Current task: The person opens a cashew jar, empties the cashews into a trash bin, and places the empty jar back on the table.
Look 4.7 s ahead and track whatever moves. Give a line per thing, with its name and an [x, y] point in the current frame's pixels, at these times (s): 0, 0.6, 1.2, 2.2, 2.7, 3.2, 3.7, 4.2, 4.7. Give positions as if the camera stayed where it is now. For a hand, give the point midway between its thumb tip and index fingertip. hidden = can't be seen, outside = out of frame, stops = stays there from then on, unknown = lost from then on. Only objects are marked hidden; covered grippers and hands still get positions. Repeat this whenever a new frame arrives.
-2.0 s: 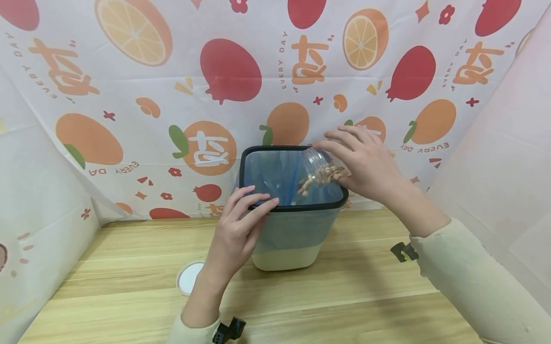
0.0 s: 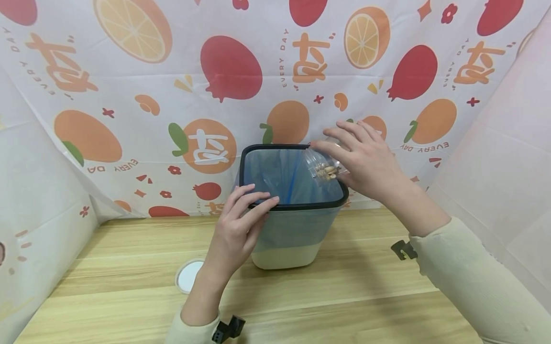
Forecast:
clear plastic jar: [329, 161] [329, 161] [328, 161] [333, 160] [358, 161] [371, 174] [374, 203] [364, 227] [353, 241]
cashews: [328, 172] [328, 172] [314, 180] hidden hidden hidden hidden hidden hidden
right hand: [312, 157] [311, 157] [311, 156] [317, 160] [339, 160] [354, 170] [359, 197] [350, 222] [340, 238]

